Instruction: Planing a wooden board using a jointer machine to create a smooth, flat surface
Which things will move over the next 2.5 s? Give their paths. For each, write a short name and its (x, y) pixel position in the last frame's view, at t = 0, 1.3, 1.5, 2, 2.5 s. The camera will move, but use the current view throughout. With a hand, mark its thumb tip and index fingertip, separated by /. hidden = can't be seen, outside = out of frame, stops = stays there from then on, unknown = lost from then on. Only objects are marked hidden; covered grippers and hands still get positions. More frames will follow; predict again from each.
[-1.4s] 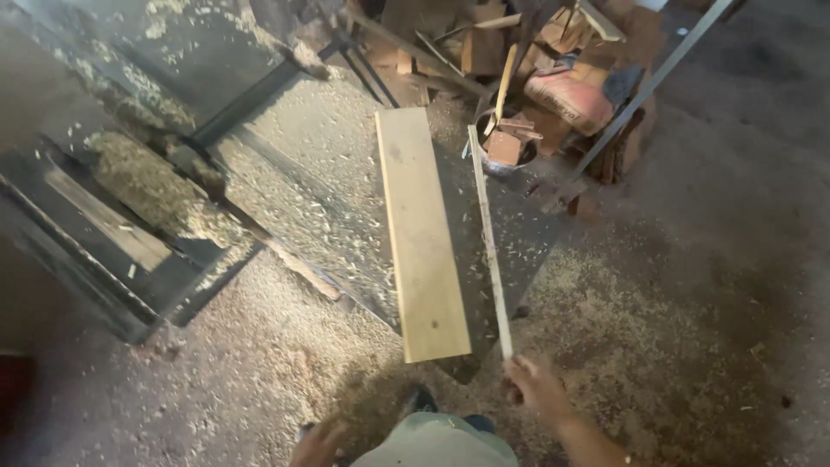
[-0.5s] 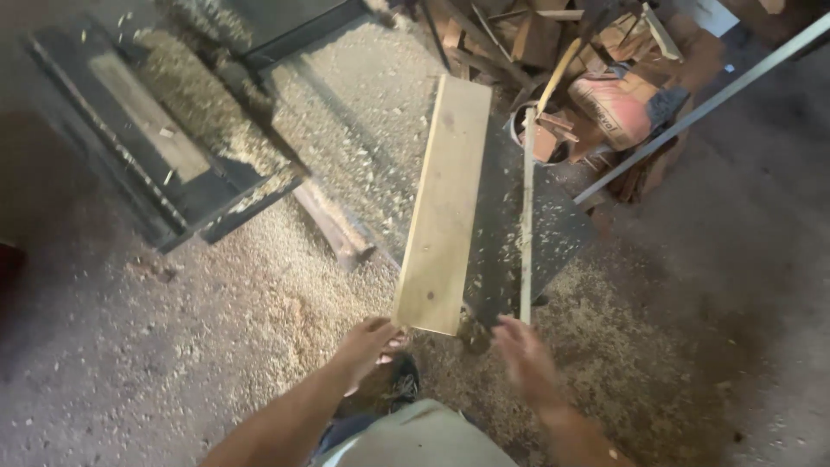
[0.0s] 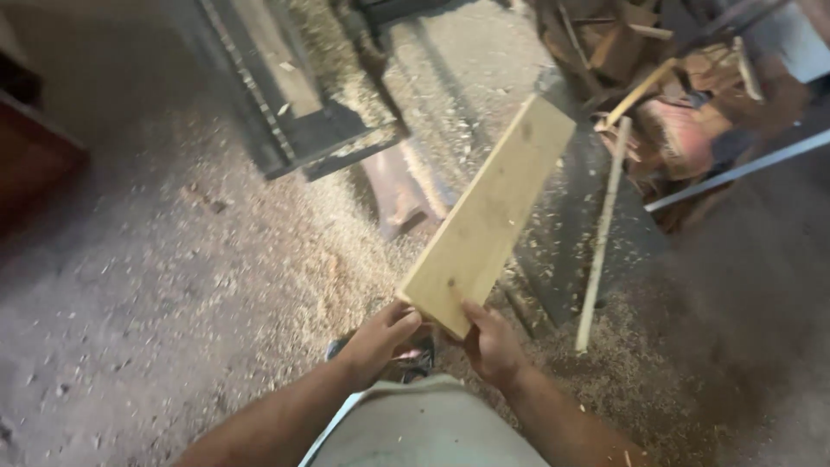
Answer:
wide pale wooden board: (493, 214) (201, 273) (196, 200) (314, 242) (374, 270)
left hand: (423, 319)/(432, 317) outside (27, 408)/(59, 320) (245, 215)/(268, 220) (332, 220)/(328, 229)
right hand: (463, 300)/(442, 303) (338, 300)/(341, 272) (288, 321)/(292, 278) (408, 342)/(402, 343) (441, 348)/(442, 350)

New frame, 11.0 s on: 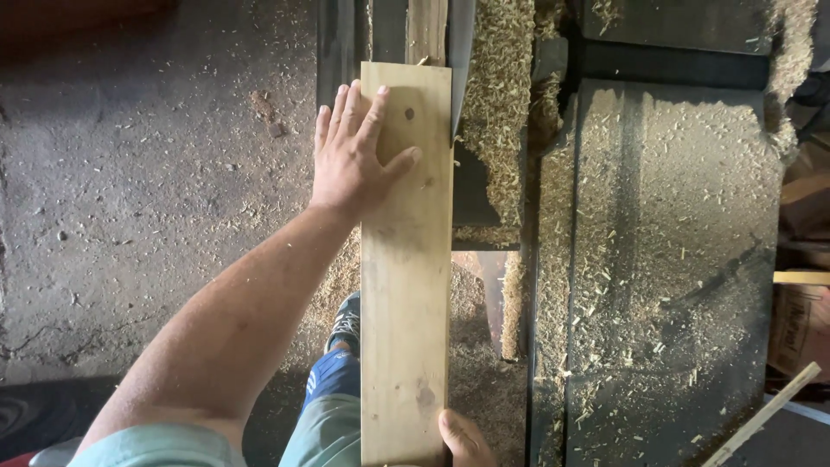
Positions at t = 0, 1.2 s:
left hand: (417, 152)/(382, 85) (423, 128)/(385, 60)

